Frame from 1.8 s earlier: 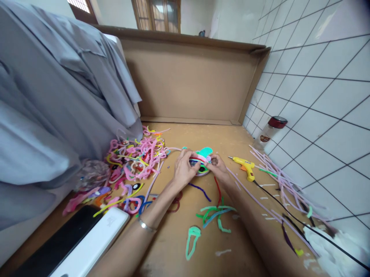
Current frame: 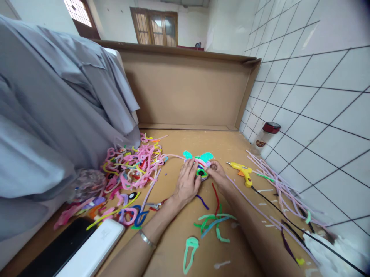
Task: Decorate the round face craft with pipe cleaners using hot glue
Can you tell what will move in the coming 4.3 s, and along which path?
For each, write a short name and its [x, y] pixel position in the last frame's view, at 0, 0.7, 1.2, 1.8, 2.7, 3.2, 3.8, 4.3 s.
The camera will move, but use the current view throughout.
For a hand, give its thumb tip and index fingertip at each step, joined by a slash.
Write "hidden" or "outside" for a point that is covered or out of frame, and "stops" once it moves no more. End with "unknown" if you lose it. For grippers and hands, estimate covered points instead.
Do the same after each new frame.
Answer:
round pipe-cleaner face craft: [198, 168] [197, 169] [197, 168] [198, 168] [198, 168] [198, 168] [201, 169] [205, 172]
left hand: [198, 177]/[200, 161] [201, 178]/[194, 159] [200, 179]/[197, 168] [200, 178]/[198, 166] [200, 178]/[199, 166] [200, 178]/[198, 165] [203, 178]/[201, 160] [205, 181]/[204, 162]
right hand: [203, 167]/[208, 165] [203, 168]/[208, 164] [203, 167]/[208, 165] [203, 167]/[208, 165] [204, 169]/[208, 165] [205, 169]/[209, 165] [204, 168]/[208, 164] [207, 167]/[217, 146]

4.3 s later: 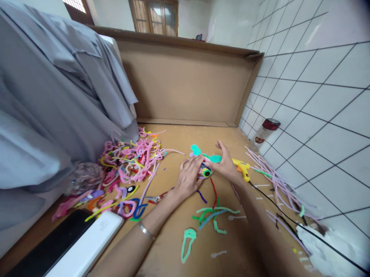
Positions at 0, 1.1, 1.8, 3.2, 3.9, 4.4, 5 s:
left hand: [204, 176]/[204, 157] [198, 167]/[201, 163] [198, 165]/[200, 165] [202, 167]/[196, 162] [192, 161]/[190, 160] [194, 162]/[195, 160] [195, 162]/[196, 161]
right hand: [206, 162]/[216, 141] [205, 168]/[209, 149] [205, 167]/[208, 150] [200, 168]/[204, 152] [213, 156]/[213, 152] [201, 166]/[201, 157] [201, 165]/[201, 158]

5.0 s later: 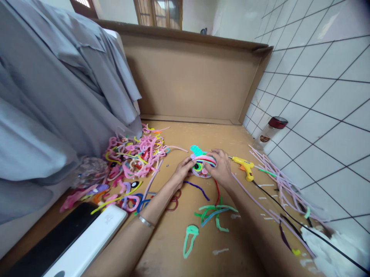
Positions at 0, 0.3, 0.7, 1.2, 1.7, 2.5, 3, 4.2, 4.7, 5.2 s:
round pipe-cleaner face craft: [203, 165] [203, 165] [201, 163] [199, 160] [201, 163] [201, 163] [201, 163] [193, 159] stops
left hand: [198, 160]/[199, 158] [196, 159]/[196, 158] [192, 158]/[193, 160] [191, 155]/[200, 159] [194, 159]/[192, 156] [192, 161]/[191, 155] [196, 163]/[191, 155] [185, 156]/[191, 154] [186, 156]/[191, 155] [182, 154]/[190, 153]
right hand: [204, 163]/[204, 155] [227, 150]/[227, 143] [207, 168]/[211, 167] [208, 159]/[211, 159] [205, 160]/[204, 159] [203, 161]/[205, 157] [202, 161]/[206, 158] [210, 150]/[209, 152] [212, 150]/[210, 151] [214, 148]/[213, 150]

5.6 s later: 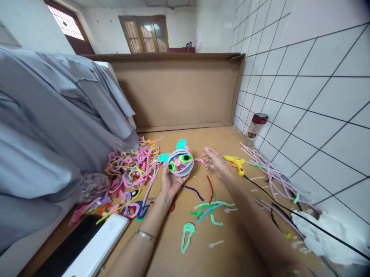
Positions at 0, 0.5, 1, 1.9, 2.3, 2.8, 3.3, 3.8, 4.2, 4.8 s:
round pipe-cleaner face craft: [180, 162] [181, 166] [180, 166] [185, 168] stops
left hand: [171, 162]/[179, 159] [169, 165]/[180, 162] [168, 165]/[180, 161] [177, 167]/[178, 160] [177, 167]/[178, 162] [176, 166]/[178, 161] [179, 168]/[176, 162] [182, 169]/[177, 163] [182, 170]/[177, 162] [182, 172]/[177, 163]
right hand: [204, 147]/[204, 151] [201, 149]/[200, 154] [197, 151]/[196, 155] [187, 165]/[190, 156] [188, 162]/[190, 158] [188, 161]/[191, 159] [189, 166]/[189, 170] stops

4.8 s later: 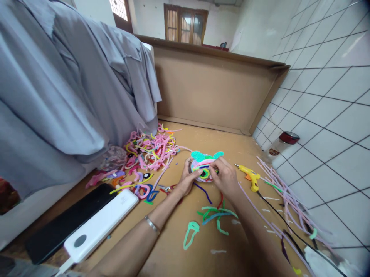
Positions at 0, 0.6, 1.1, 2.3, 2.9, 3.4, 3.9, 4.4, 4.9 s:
yellow hot glue gun: [251, 175] [251, 175] [251, 175] [251, 175] [251, 175] [249, 172] [251, 174] [252, 163] [232, 170]
left hand: [201, 170]/[195, 160] [195, 166]/[192, 160] [203, 170]/[194, 160] [208, 183]/[204, 161] [208, 183]/[198, 157] [208, 182]/[201, 163] [208, 182]/[201, 162] [208, 181]/[199, 161] [207, 181]/[203, 163]
right hand: [211, 166]/[209, 170] [205, 167]/[204, 160] [205, 174]/[207, 156] [206, 183]/[203, 163] [204, 182]/[201, 162] [239, 169]/[245, 167] [246, 177]/[256, 181] [247, 167]/[248, 173] [229, 176]/[234, 178]

